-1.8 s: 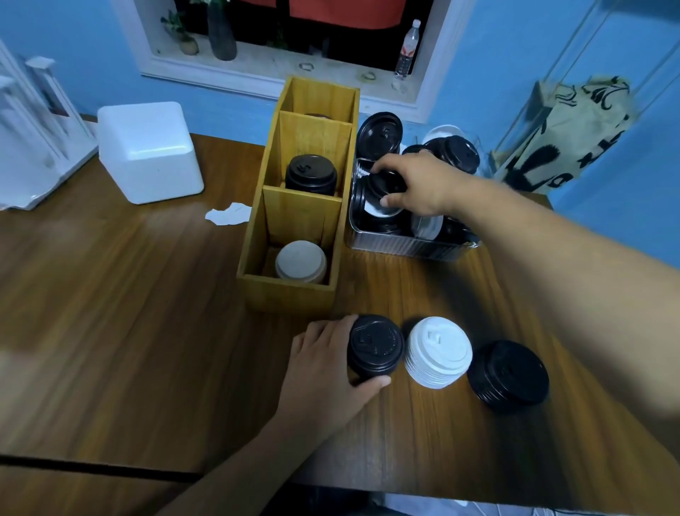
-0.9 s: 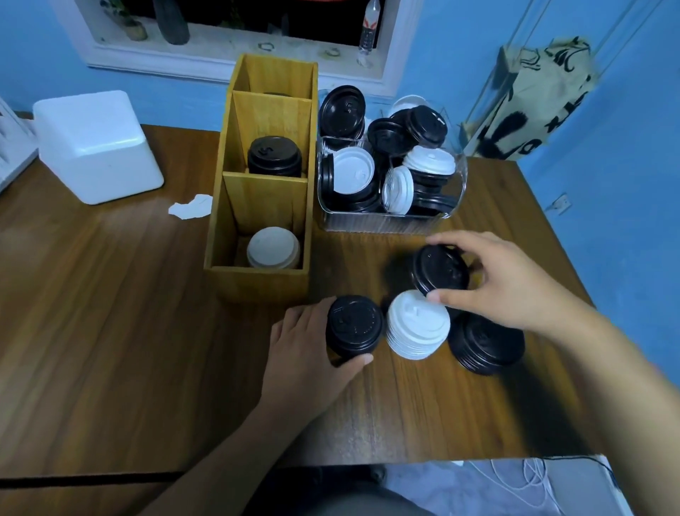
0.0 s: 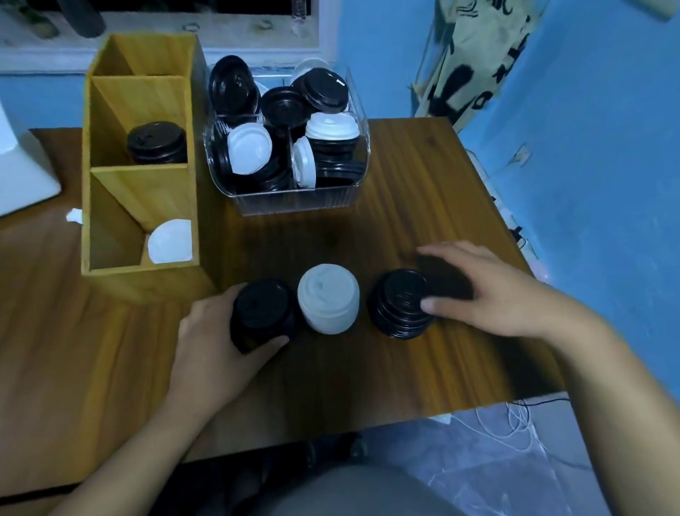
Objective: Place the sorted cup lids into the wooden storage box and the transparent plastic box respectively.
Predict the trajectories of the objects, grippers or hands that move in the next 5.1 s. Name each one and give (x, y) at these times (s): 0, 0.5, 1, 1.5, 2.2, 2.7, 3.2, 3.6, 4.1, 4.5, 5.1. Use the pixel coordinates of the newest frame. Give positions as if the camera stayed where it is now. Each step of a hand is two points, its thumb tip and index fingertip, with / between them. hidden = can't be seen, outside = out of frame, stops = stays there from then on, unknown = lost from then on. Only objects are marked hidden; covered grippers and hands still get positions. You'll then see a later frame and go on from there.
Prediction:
black cup lid: (405, 291) (410, 285) (260, 310) (258, 314) (264, 301) stops
white cup lid: (249, 148) (249, 148) (249, 148) (249, 148) (247, 148) (309, 256) (302, 262) (309, 245) (306, 241) (323, 286) (325, 292)
left hand: (286, 337)/(257, 287) (286, 338)/(252, 286) (290, 344)/(251, 299) (283, 345)/(246, 286) (278, 341)/(251, 278) (277, 342)/(251, 279) (278, 342)/(253, 280) (278, 342)/(252, 278) (277, 337)/(247, 275) (279, 338)/(250, 279) (280, 338)/(249, 281)
right hand: (420, 298)/(416, 253) (414, 315)/(395, 256) (240, 329)/(251, 272) (228, 336)/(246, 280) (262, 163)/(258, 158) (320, 227)/(312, 241) (264, 250)/(302, 221) (292, 245)/(311, 211) (302, 257)/(300, 222) (329, 309)/(303, 260) (327, 318)/(299, 274)

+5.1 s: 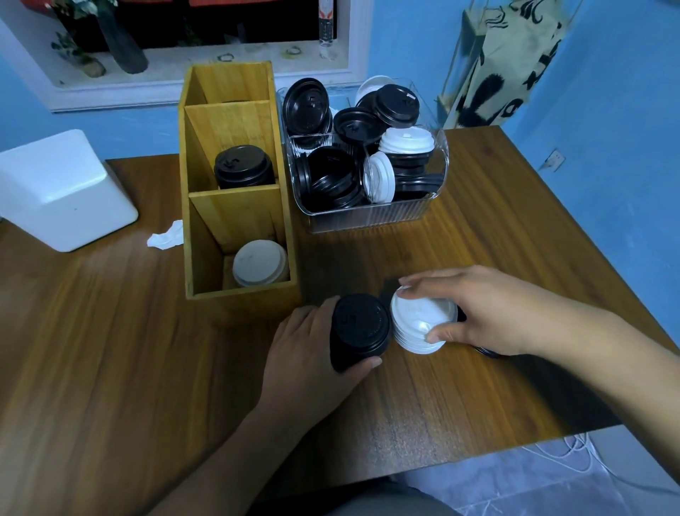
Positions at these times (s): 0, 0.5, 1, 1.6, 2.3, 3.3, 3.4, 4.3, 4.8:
white cup lid: (407, 138) (407, 138) (400, 135) (433, 232) (429, 256) (425, 306) stops
white cup lid: hidden hidden (398, 143) (430, 239) (427, 267) (429, 256) (429, 256) (424, 264) (441, 262)
right hand: (428, 336)/(393, 290) (417, 204)/(416, 182) (390, 142)/(414, 126) (443, 240)/(459, 231) (444, 280)/(417, 225) (437, 334)/(399, 278) (435, 337)/(397, 279) (425, 279)/(407, 249) (454, 287)/(421, 244)

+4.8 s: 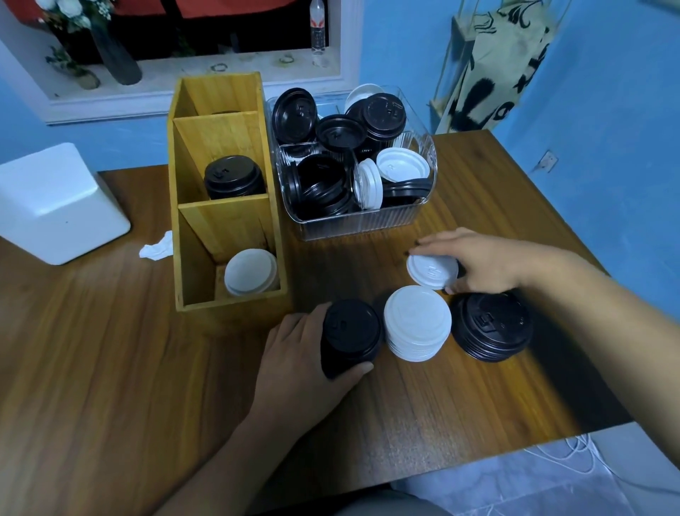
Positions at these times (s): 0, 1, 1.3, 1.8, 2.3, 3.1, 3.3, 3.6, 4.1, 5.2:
white cup lid: (432, 267) (408, 319) (408, 319) (419, 313) stops
black cup lid: hidden hidden hidden hidden (397, 185) (407, 261) (434, 241) (493, 268) (500, 259) (495, 320)
white cup lid: (402, 165) (402, 165) (402, 165) (391, 163) (359, 180) (410, 265) stops
right hand: (446, 291)/(412, 249) (391, 321)/(401, 275) (393, 330)/(399, 278) (382, 175)/(390, 176) (430, 163)/(428, 174) (418, 284)/(383, 242) (422, 275)/(415, 220) (473, 260)/(491, 245) (495, 285)/(495, 234) (455, 282)/(435, 234)

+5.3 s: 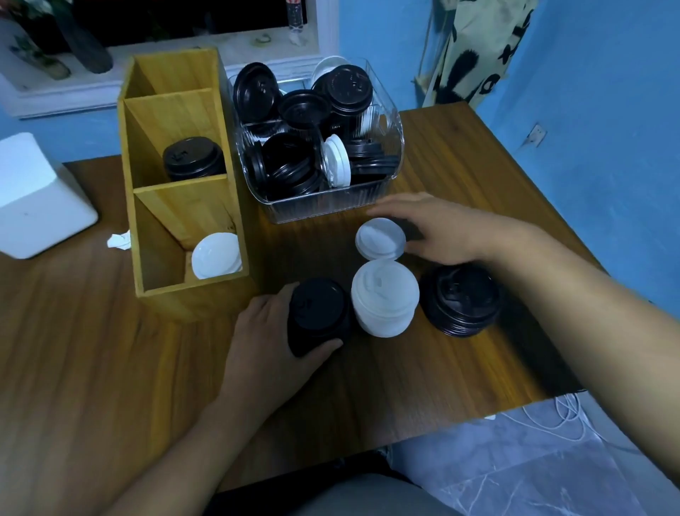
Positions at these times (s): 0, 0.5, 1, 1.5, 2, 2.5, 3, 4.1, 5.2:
white cup lid: (380, 239) (380, 243) (390, 259) (384, 293) (385, 287) (385, 287) (385, 287) (385, 287) hidden
white cup lid: (336, 161) (336, 161) (336, 161) (336, 161) (334, 162) (335, 162) (373, 171) (405, 221) (387, 292)
right hand: (401, 252)/(369, 211) (375, 254)/(370, 214) (396, 280)/(371, 227) (378, 312)/(348, 257) (332, 164)/(338, 141) (333, 154)/(335, 136) (395, 163)/(373, 150) (398, 238)/(394, 201) (366, 240)/(357, 216)

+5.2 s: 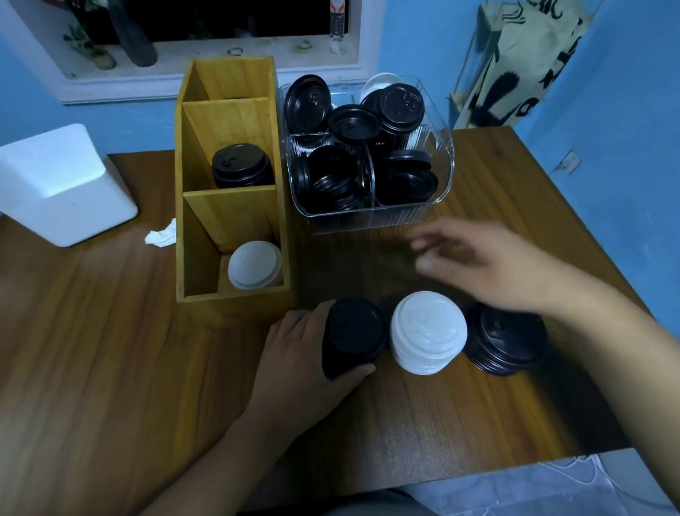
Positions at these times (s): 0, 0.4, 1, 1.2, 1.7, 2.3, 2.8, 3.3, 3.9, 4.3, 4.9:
black cup lid: (407, 184) (397, 177) (408, 234) (420, 250) (419, 260) (422, 271) (504, 273) (519, 343) (487, 312) (489, 305) (489, 305)
stack of black cup lids: (506, 342) (506, 342) (506, 342) (506, 342) (506, 342) (506, 342) (506, 342) (516, 361) (487, 331) (488, 321) (488, 321)
right hand: (420, 270)/(406, 241) (418, 165)/(412, 162) (437, 231)/(425, 214) (442, 267)/(433, 241) (424, 276)/(415, 232) (411, 287)/(420, 238) (501, 297)/(487, 240) (514, 369)/(503, 302) (475, 335)/(464, 278) (465, 196)/(450, 176) (400, 177)/(407, 176)

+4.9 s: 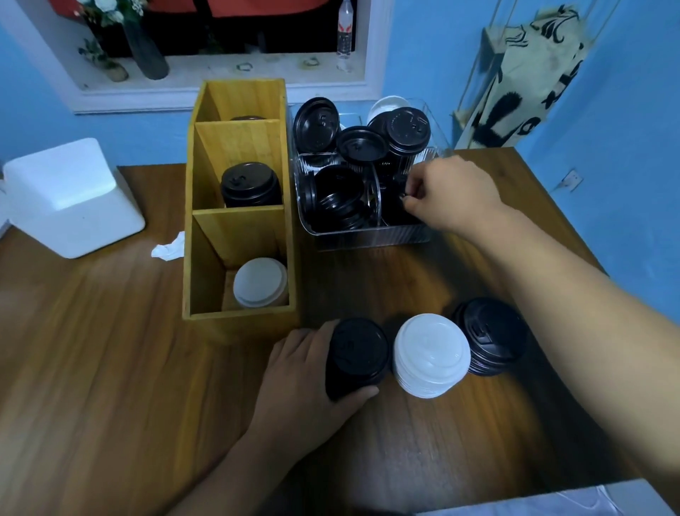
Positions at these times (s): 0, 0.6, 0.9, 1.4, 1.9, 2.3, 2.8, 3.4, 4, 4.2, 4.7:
black cup lid: (402, 200) (423, 280) (427, 269) (470, 251) (500, 279) (491, 283) (510, 318) (495, 335) (502, 339) stops
black cup lid: hidden (423, 291) (425, 277) (425, 277) (425, 277) (425, 277) (425, 277) (425, 277) (424, 275) (425, 256) (490, 279)
black cup lid: hidden (424, 300) (426, 285) stops
right hand: (406, 199)/(413, 198) (453, 266)/(437, 265) (464, 280)/(420, 248) (450, 265)/(456, 227) (506, 308)/(493, 252) (490, 308)/(485, 254) (520, 355)/(488, 291) (488, 366)/(460, 309) (436, 302)/(404, 251) (424, 287)/(410, 234) (476, 303)/(483, 250)

